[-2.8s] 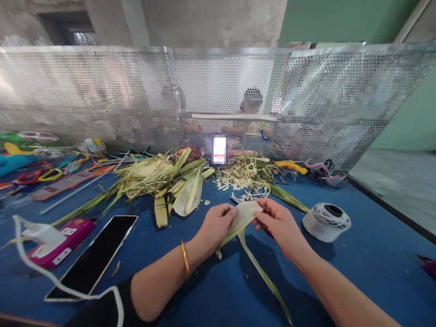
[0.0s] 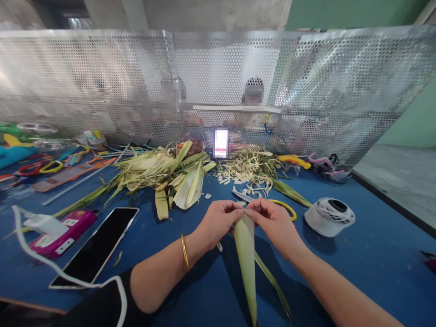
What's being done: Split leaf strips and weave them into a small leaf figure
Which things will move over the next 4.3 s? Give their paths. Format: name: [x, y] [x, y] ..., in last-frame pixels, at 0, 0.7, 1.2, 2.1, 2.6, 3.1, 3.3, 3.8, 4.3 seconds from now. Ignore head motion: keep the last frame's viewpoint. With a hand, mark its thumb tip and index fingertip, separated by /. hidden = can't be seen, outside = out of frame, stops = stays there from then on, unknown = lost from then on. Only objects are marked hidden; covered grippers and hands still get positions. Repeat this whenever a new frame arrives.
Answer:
pale green corn husk leaf: [246, 254] [245, 257] [243, 260] [232, 248] [220, 211] [219, 216] [234, 232] [253, 255] [251, 258]
narrow torn husk strip: hidden hidden hidden [249, 214] [251, 243] [338, 246] [296, 241] [273, 233] [271, 236]
left hand: [245, 211]/[246, 216] [244, 211]/[245, 218] [243, 209]/[244, 217] [239, 198]/[234, 213] [220, 187]/[218, 199] [217, 185]/[213, 196] [235, 198]/[229, 204] [251, 211]/[247, 214] [246, 211]/[246, 218]
right hand: [245, 210]/[246, 213] [246, 212]/[250, 218] [246, 212]/[249, 218] [252, 212]/[248, 214] [311, 265]/[307, 266] [339, 204]/[327, 190] [273, 198]/[273, 195] [245, 212]/[255, 217] [246, 213]/[249, 214]

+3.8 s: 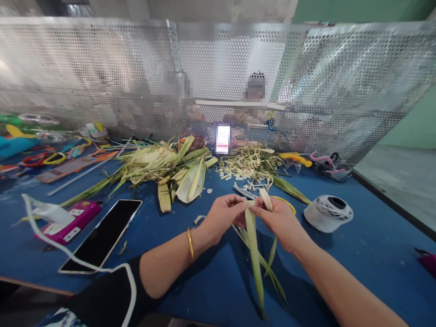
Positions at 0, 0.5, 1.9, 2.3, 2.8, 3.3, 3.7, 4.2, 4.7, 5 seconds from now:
pale green corn husk leaf: [253, 247] [251, 249] [241, 253] [243, 249] [240, 246] [231, 247] [230, 247] [232, 244] [236, 240] [245, 233]
narrow torn husk strip: [272, 227] [271, 229] [267, 219] [266, 216] [266, 213] [263, 211] [262, 214] [257, 216] [256, 217] [265, 211]
left hand: [252, 206]/[248, 208] [247, 206]/[247, 212] [246, 205]/[244, 213] [244, 200]/[244, 209] [245, 201]/[244, 209] [242, 200]/[240, 209] [240, 200]/[239, 208] [237, 198]/[237, 205] [237, 196]/[237, 203] [247, 197]/[245, 208]
right hand: [247, 207]/[256, 211] [247, 208]/[250, 208] [243, 209]/[251, 213] [243, 209]/[253, 212] [246, 206]/[254, 210] [242, 208]/[251, 213] [240, 212]/[245, 213] [233, 218]/[241, 218] [234, 220]/[240, 220] [243, 208]/[252, 215]

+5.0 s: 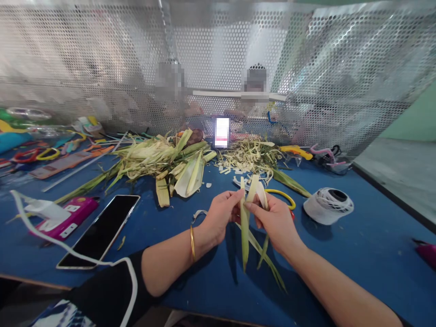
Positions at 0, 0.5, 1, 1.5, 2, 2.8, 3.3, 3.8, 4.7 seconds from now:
pale green corn husk leaf: [245, 227] [236, 222] [241, 218] [237, 213] [231, 209] [240, 208] [230, 199] [224, 195] [242, 210]
narrow torn husk strip: [265, 204] [265, 205] [266, 203] [259, 206] [272, 214] [265, 219] [265, 208] [211, 177] [211, 177]
left hand: [246, 190]/[244, 202] [244, 193]/[241, 201] [250, 194]/[245, 204] [246, 192]/[241, 201] [232, 184]/[228, 192] [248, 190]/[240, 201] [238, 188]/[231, 198] [230, 178]/[230, 183] [249, 191]/[251, 206]
right hand: [243, 202]/[252, 208] [244, 202]/[253, 209] [243, 201]/[254, 208] [236, 207]/[244, 210] [249, 212]/[249, 217] [236, 207]/[248, 217] [239, 190]/[244, 194] unknown

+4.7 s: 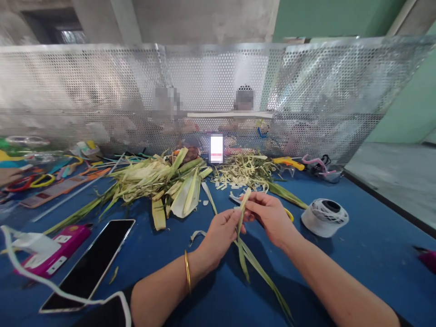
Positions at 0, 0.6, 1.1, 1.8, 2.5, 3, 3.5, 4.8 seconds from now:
pale green corn husk leaf: [239, 229] [240, 232] [227, 247] [215, 238] [226, 243] [225, 253] [226, 255] [222, 251]
long split green husk strips: [260, 270] [260, 270] [260, 270] [255, 262] [239, 236] [235, 241] [234, 242] hidden
left hand: [245, 208]/[248, 224] [248, 212]/[247, 227] [249, 215]/[246, 232] [218, 202]/[220, 206] [235, 203]/[236, 213] [239, 209]/[243, 218] [238, 210]/[243, 221] [247, 211]/[248, 228]
right hand: [242, 203]/[242, 202] [246, 196]/[248, 201] [237, 203]/[246, 214] [238, 234]/[244, 238] [233, 213]/[241, 224] [242, 199]/[244, 201] [243, 202]/[241, 201] [247, 197]/[245, 198]

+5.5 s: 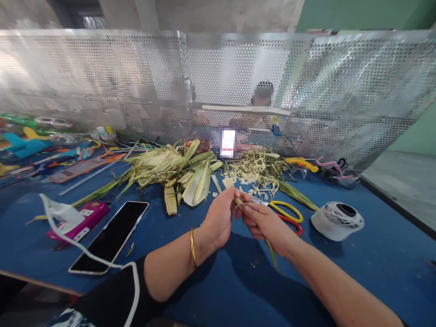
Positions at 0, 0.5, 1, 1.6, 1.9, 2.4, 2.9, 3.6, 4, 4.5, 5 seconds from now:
pale green corn husk leaf: [243, 207] [241, 200] [249, 206] [247, 206] [249, 200] [251, 199] [248, 206] [247, 206] [247, 204] [216, 214] [218, 217]
red and yellow handled scissors: [271, 207] [271, 207] [271, 207] [271, 207] [271, 207] [271, 207] [271, 207] [271, 207] [271, 207] [270, 207] [245, 208]
left hand: [237, 187]/[238, 199] [225, 182]/[228, 187] [256, 210]/[248, 219] [247, 213]/[249, 216] [244, 200]/[243, 211] [246, 204]/[244, 209] [247, 204]/[247, 218] [247, 207]/[245, 215] [242, 207]/[241, 217] [234, 190]/[234, 198] [235, 194]/[237, 201]
right hand: [238, 203]/[240, 217] [245, 201]/[253, 218] [250, 210]/[252, 222] [252, 209]/[253, 220] [280, 188]/[274, 195] [255, 197]/[257, 199] [251, 200]/[254, 204] [252, 201]/[255, 205] [255, 199]/[254, 202] [281, 217]/[276, 209] [285, 220]/[278, 222]

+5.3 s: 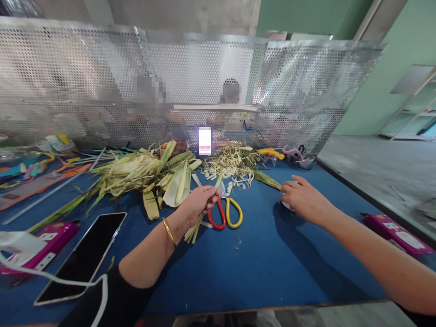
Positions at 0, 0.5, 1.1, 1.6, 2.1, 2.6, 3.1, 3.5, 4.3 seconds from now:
pale green corn husk leaf: [202, 213] [205, 212] [207, 215] [208, 223] [215, 232] [209, 222] [201, 210] [196, 211] [197, 211]
red and yellow handled scissors: [224, 200] [224, 200] [224, 200] [224, 200] [224, 200] [224, 200] [224, 200] [224, 200] [272, 232]
white thread spool: [292, 200] [302, 195] [304, 194] [286, 190] [286, 190] [278, 195] [297, 200] [309, 196] [309, 196]
left hand: [216, 191]/[218, 197] [218, 192]/[219, 200] [222, 195]/[222, 202] [224, 202]/[226, 206] [232, 209]/[233, 214] [224, 199]/[225, 203] [213, 191]/[216, 194] [212, 188]/[214, 193] [211, 188]/[213, 192]
right hand: [291, 201]/[285, 204] [280, 194]/[280, 196] [280, 197]/[281, 201] [246, 191]/[245, 194] [231, 239]/[229, 241] [274, 186]/[287, 190] [282, 190]/[281, 182] [256, 194]/[259, 195] [277, 250]/[269, 230]

